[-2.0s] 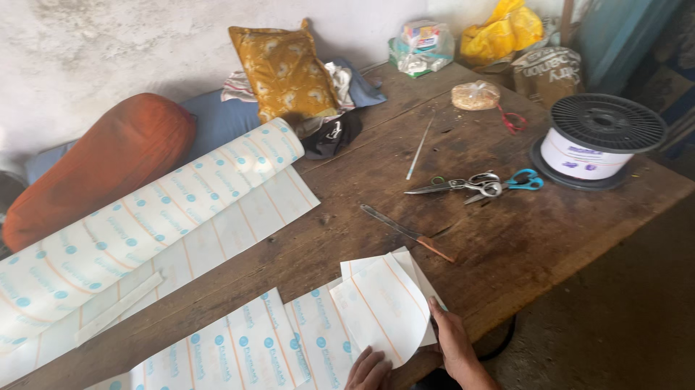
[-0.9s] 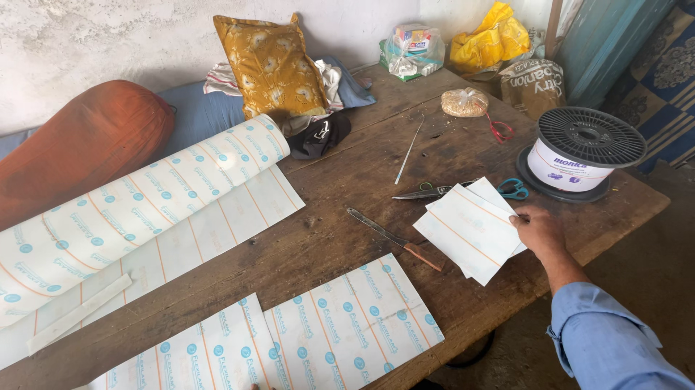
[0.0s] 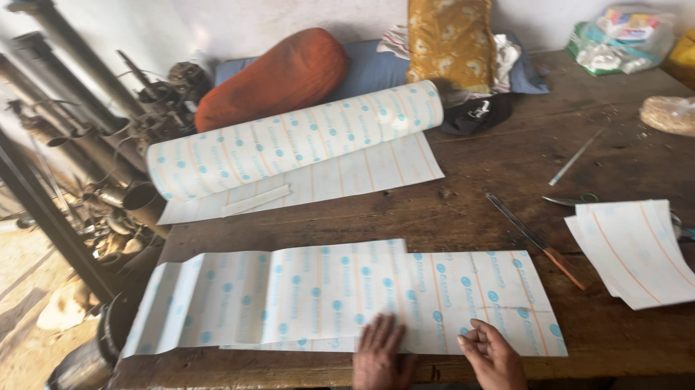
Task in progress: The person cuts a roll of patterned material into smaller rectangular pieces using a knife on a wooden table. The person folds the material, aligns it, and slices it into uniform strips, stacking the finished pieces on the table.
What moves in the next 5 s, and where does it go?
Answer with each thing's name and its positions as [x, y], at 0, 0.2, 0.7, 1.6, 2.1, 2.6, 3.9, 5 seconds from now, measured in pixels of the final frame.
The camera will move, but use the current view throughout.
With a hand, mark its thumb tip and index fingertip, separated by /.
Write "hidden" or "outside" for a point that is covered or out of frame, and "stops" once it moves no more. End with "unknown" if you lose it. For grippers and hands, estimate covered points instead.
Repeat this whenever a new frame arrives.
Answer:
creased patterned strip: [271, 295] [323, 301] [231, 270] [245, 245] stops
wide patterned sheet: [456, 303] [456, 303] [389, 313] [386, 311] [420, 340] [339, 324] [382, 322] [381, 325]
left hand: [416, 351]/[404, 325] [455, 383]/[440, 342] [340, 308]/[324, 281] [408, 333]/[393, 296] [456, 358]/[440, 318] [321, 337]/[321, 320] [387, 343]/[377, 315] [353, 340]/[343, 290]
right hand: [466, 340]/[476, 325] [461, 343]/[471, 321] [488, 374]/[494, 349] [549, 363]/[580, 382] [604, 332]/[618, 330] [362, 343]/[363, 335] [469, 281]/[478, 266] [461, 292]/[465, 272]

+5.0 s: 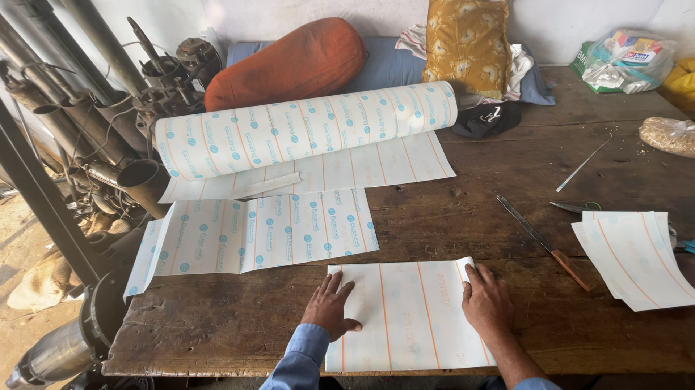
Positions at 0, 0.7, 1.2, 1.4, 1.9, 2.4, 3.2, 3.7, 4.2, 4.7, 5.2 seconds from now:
wide patterned sheet: [407, 315] [407, 314] [410, 313] [410, 314] [410, 312] [410, 309] [403, 304] [405, 301] [402, 305] [406, 302] [403, 297]
wooden-handled knife: [545, 244] [545, 244] [545, 244] [545, 244] [545, 244] [545, 244] [545, 244] [545, 244] [545, 244] [549, 240] [553, 307]
left hand: [362, 331]/[352, 281] [355, 331]/[352, 280] [355, 330]/[352, 280] [355, 329]/[353, 280] [354, 327]/[353, 278] [345, 346]/[356, 276] [339, 317]/[369, 277] [345, 292]/[369, 278] [352, 306]/[372, 277] [402, 305]/[416, 283] [423, 314]/[456, 306]
right hand: [466, 287]/[471, 268] [468, 289]/[474, 270] [471, 288]/[476, 270] [472, 288]/[477, 271] [472, 287]/[476, 269] [472, 286]/[476, 267] [459, 284]/[465, 264] [470, 304]/[477, 302] [498, 389]/[501, 386] [551, 271]/[557, 254] [511, 287]/[523, 270]

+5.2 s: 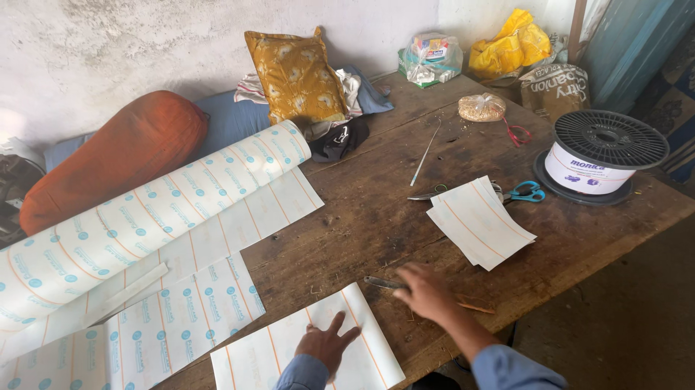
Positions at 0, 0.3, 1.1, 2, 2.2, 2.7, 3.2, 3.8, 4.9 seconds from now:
wide patterned sheet: [304, 349] [301, 348] [301, 360] [302, 347] [302, 351] [304, 359] [304, 362] [309, 369] [324, 356]
wooden-handled knife: [432, 296] [435, 294] [451, 308] [427, 271] [409, 244] [421, 282] [447, 320] [434, 302] [434, 288]
left hand: [328, 357]/[359, 331] [356, 366]/[359, 324] [358, 365]/[367, 323] [361, 358]/[371, 320] [358, 358]/[371, 321] [361, 358]/[365, 319] [361, 358]/[365, 320] outside/[370, 344] outside
right hand: [399, 291]/[404, 270] [390, 290]/[384, 272] [400, 297]/[397, 290] [385, 299]/[381, 299] [368, 268]/[366, 268] [388, 323]/[379, 317] [420, 383]/[412, 375] [423, 305]/[418, 283] [365, 315]/[367, 303]

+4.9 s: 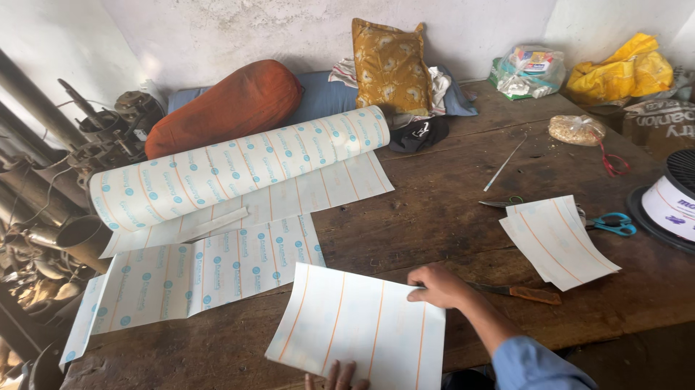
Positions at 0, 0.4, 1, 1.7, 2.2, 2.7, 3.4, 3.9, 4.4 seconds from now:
wide patterned sheet: [361, 329] [366, 318] [408, 332] [395, 311] [395, 314] stops
left hand: [371, 385]/[364, 371] [367, 380]/[361, 360] [354, 380]/[349, 357] [361, 356]/[355, 333] [376, 363]/[364, 347] [334, 355]/[325, 324] [334, 371]/[326, 307] stops
right hand: [409, 301]/[412, 291] [426, 345]/[428, 352] [401, 354]/[400, 362] [444, 320]/[442, 327] [369, 317]/[365, 313] [365, 333]/[362, 312] [368, 288]/[374, 273] stops

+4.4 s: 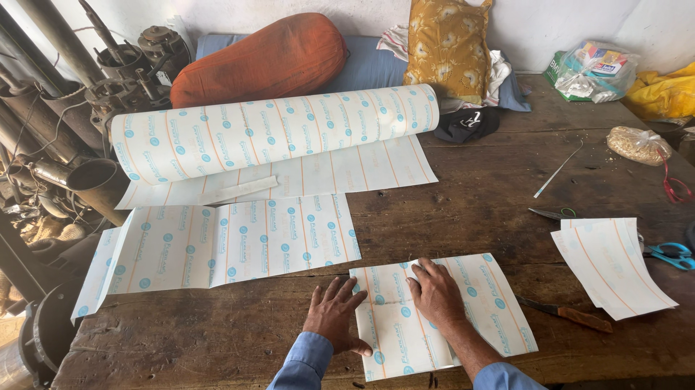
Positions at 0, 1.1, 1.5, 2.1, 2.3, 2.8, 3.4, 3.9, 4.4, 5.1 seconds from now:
wide patterned sheet: [440, 315] [441, 312] [437, 317] [424, 312] [435, 311] stops
wooden-handled knife: [549, 309] [549, 309] [549, 309] [549, 309] [565, 312] [550, 285] [503, 298] [523, 313] [507, 305] [490, 268]
left hand: [370, 361]/[365, 292] [371, 356]/[385, 292] [367, 354]/[396, 288] [367, 329]/[392, 288] [366, 345]/[396, 292] [374, 309]/[415, 299] [380, 323]/[418, 299] [379, 324]/[419, 298] [378, 331]/[418, 299] [385, 321]/[417, 301]
right hand: [411, 280]/[417, 268] [410, 281]/[417, 269] [414, 289]/[421, 287] [491, 342]/[494, 336] [515, 301]/[520, 290] [535, 293]/[539, 281] [440, 302]/[440, 292] [448, 309]/[442, 296] [431, 307]/[430, 305] [422, 265]/[418, 260]

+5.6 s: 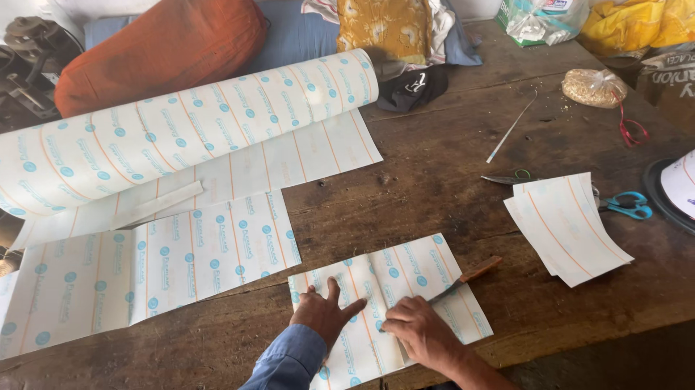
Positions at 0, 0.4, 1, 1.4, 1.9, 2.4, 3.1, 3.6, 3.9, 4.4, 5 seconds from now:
wide patterned sheet: [388, 309] [388, 316] [385, 301] [382, 313] [383, 319] [402, 328] [385, 322] [360, 317] [357, 321] [354, 331] [354, 331]
wooden-handled knife: [447, 291] [474, 342] [436, 262] [463, 249] [494, 260] stops
left hand: [319, 357]/[366, 302] [319, 356]/[364, 303] [335, 318]/[365, 297] [327, 340]/[362, 308] [343, 361]/[344, 345] [352, 373]/[353, 353] [324, 328]/[309, 285] [384, 359]/[374, 326] [356, 356]/[353, 327] [340, 364]/[328, 319] [333, 389]/[317, 313]
right hand: [395, 332]/[387, 330] outside/[408, 389] [371, 270]/[375, 269] [399, 240]/[398, 234] [456, 316]/[467, 292] [513, 351]/[483, 330] [448, 286]/[445, 285] [409, 297]/[403, 281] [365, 322]/[369, 293] [371, 313]/[370, 296] [365, 288]/[369, 266]

